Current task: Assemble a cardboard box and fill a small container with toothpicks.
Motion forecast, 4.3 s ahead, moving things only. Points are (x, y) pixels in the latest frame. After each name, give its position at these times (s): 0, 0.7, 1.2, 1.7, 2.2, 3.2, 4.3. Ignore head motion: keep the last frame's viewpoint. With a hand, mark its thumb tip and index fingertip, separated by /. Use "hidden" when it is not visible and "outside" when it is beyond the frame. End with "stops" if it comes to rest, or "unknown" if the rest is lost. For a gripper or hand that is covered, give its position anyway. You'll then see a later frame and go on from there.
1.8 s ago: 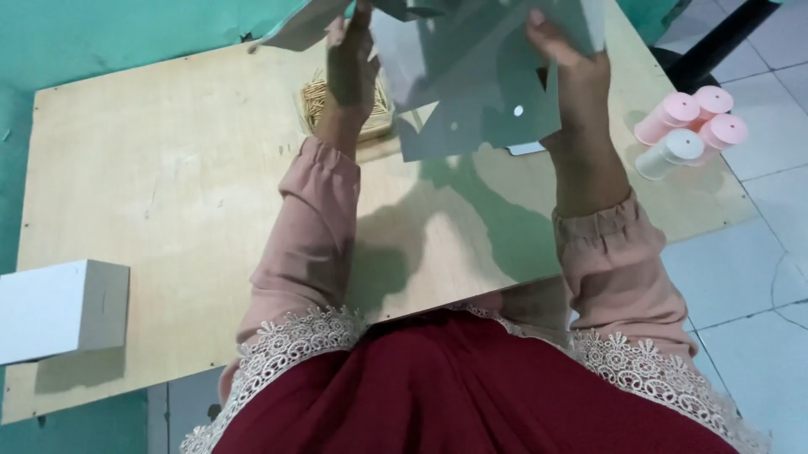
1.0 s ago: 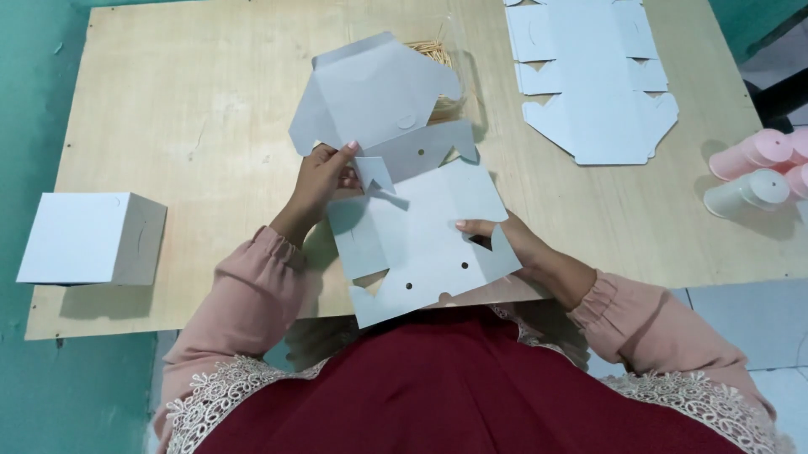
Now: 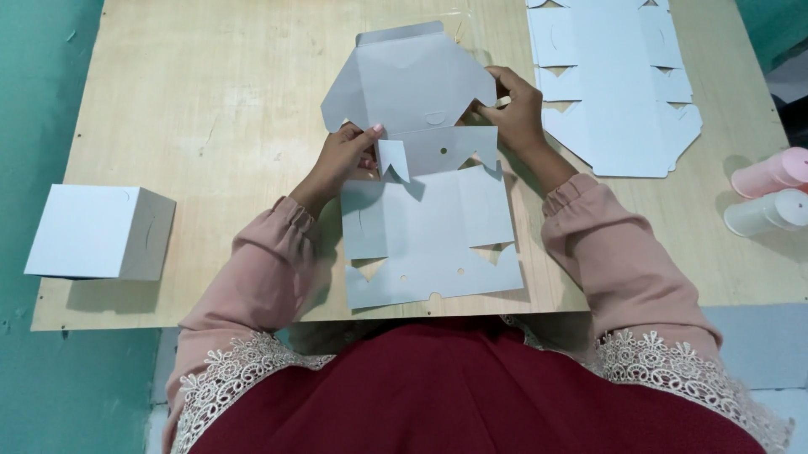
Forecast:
white cardboard box with winged lid: (419, 170) (422, 134) (428, 137) (429, 128) (428, 127) (416, 139) (411, 152)
clear plastic tub of toothpicks: (454, 50) hidden hidden hidden hidden hidden (464, 87)
left hand: (383, 125)/(370, 143) (386, 88)/(369, 108) (404, 134)/(383, 125) (460, 181)/(474, 138) (462, 142)/(465, 115) (452, 166)/(437, 148) (461, 183)/(455, 175)
right hand: (468, 101)/(477, 78) (481, 82)/(502, 24) (520, 168)/(522, 146) (505, 178)/(510, 157) (491, 194)/(491, 178) (509, 253)/(526, 231) (485, 209)/(480, 201)

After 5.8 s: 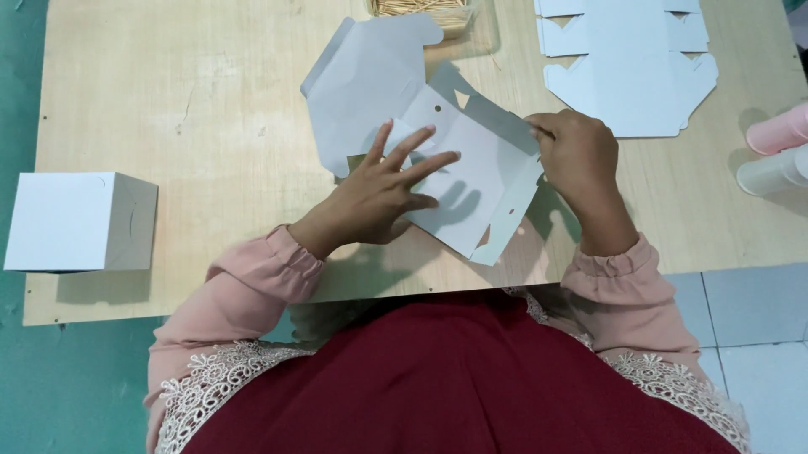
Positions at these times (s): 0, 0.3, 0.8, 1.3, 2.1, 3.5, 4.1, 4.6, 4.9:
white cardboard box with winged lid: (436, 139) (437, 146) (436, 144) (438, 139) (434, 141) (437, 161) (449, 159) (449, 140) (452, 132)
left hand: (402, 222)/(433, 209) (449, 206)/(449, 192) (456, 177)/(457, 172) (454, 177)/(453, 172) (461, 175)/(463, 176) (391, 216)/(396, 222) (422, 233)/(418, 226) (404, 186)/(410, 184) (415, 188)/(419, 189)
right hand: (538, 131)/(533, 119) (542, 129)/(542, 102) (499, 228)/(501, 225) (520, 198)/(520, 201) (506, 187)/(506, 183) (508, 145)/(495, 135) (494, 187)/(485, 187) (492, 165)/(486, 169) (462, 165)/(459, 172)

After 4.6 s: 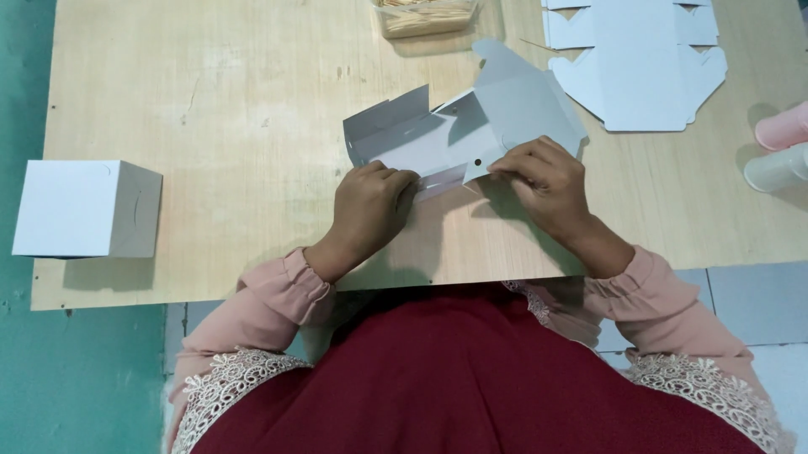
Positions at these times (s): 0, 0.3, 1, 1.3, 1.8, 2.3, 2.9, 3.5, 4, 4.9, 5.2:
white cardboard box with winged lid: (454, 139) (458, 131) (453, 125) (439, 141) (448, 161) stops
left hand: (409, 185)/(415, 184) (420, 188)/(424, 189) (430, 196)/(432, 189) (424, 159)/(414, 152) (392, 104)/(410, 83) (391, 118)/(410, 117) (397, 125)/(409, 106) (400, 127)/(403, 104) (392, 132)/(392, 107) (392, 126)/(391, 98) (382, 135)/(392, 127)
right hand: (498, 165)/(492, 169) (468, 165)/(465, 172) (453, 180)/(453, 184) (446, 111)/(423, 112) (461, 94)/(454, 92) (477, 76)/(473, 80) (448, 87)/(440, 91) (428, 111)/(425, 99) (442, 99)/(423, 107) (435, 101)/(420, 109) (435, 101)/(417, 99)

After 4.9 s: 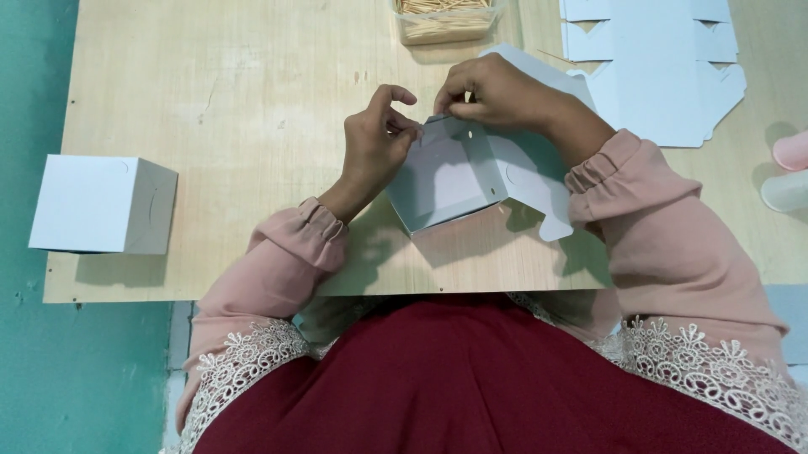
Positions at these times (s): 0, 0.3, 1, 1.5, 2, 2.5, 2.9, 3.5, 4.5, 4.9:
white cardboard box with winged lid: (462, 170) (462, 171) (463, 171) (474, 142) (478, 120) (477, 118) (478, 113) (479, 112) (394, 84) (251, 92)
left hand: (410, 132)/(410, 104) (398, 140)/(409, 133) (411, 136)/(417, 133) (412, 132)/(421, 118) (446, 140)/(414, 116) (439, 119)/(427, 86) (437, 116)/(424, 83) (430, 122)/(423, 80) (339, 88)/(340, 67) (193, 99)/(196, 76)
right hand: (453, 109)/(438, 116) (453, 109)/(435, 106) (467, 107)/(439, 119) (456, 182)/(453, 166) (534, 125)/(535, 120) (515, 114)/(531, 91) (527, 100)/(534, 90) (522, 108)/(537, 81) (442, 77)/(455, 47) (294, 74)/(306, 45)

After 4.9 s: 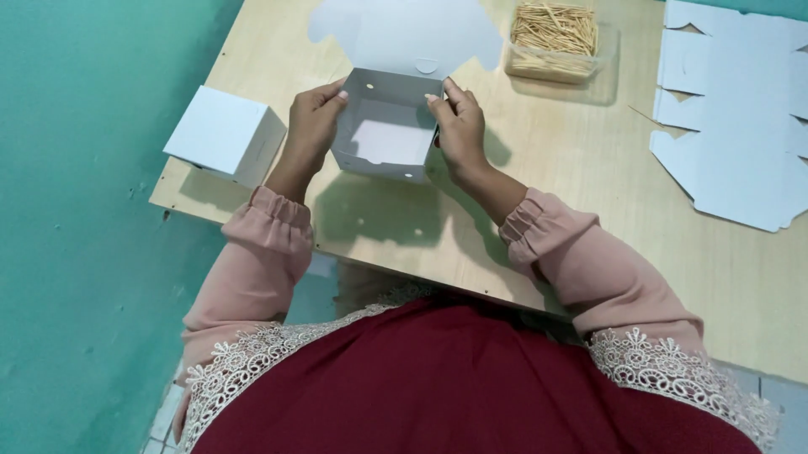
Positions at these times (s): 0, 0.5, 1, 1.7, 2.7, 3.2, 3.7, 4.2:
white cardboard box with winged lid: (389, 101) (348, 104) (344, 106) (366, 107) stops
left hand: (345, 94)/(350, 77) (303, 102)/(304, 88) (298, 114)/(294, 90) (515, 100)/(514, 70) outside outside outside outside
right hand: (432, 95)/(446, 74) (385, 105)/(397, 84) (371, 110)/(390, 94) (507, 104)/(517, 83) outside outside outside outside

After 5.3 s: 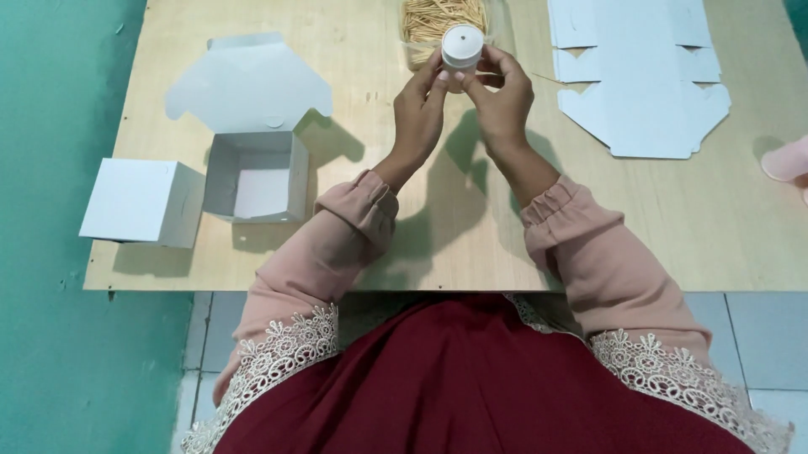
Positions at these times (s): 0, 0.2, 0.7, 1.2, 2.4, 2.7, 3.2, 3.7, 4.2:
small white cylindrical container: (460, 66) (416, 80) (373, 102) (369, 121) (373, 121) (375, 119) (382, 126) (386, 133) (386, 133)
round white container lid with hole: (462, 43) (414, 58) (365, 85) (359, 106) (435, 102) (436, 109) (428, 123) stops
left hand: (444, 73)/(439, 45) (406, 86)/(398, 58) (366, 113)/(361, 87) (378, 124)/(346, 94) (393, 134)/(371, 106) (396, 133)/(365, 103) (403, 141)/(375, 106) (373, 146)/(354, 101) (297, 89)/(291, 75)
right hand: (459, 73)/(479, 45) (416, 85)/(434, 57) (376, 109)/(387, 81) (362, 117)/(389, 69) (428, 116)/(441, 85) (428, 124)/(449, 94) (408, 54)/(401, 29) (382, 76)/(360, 77) (387, 32)/(381, 13)

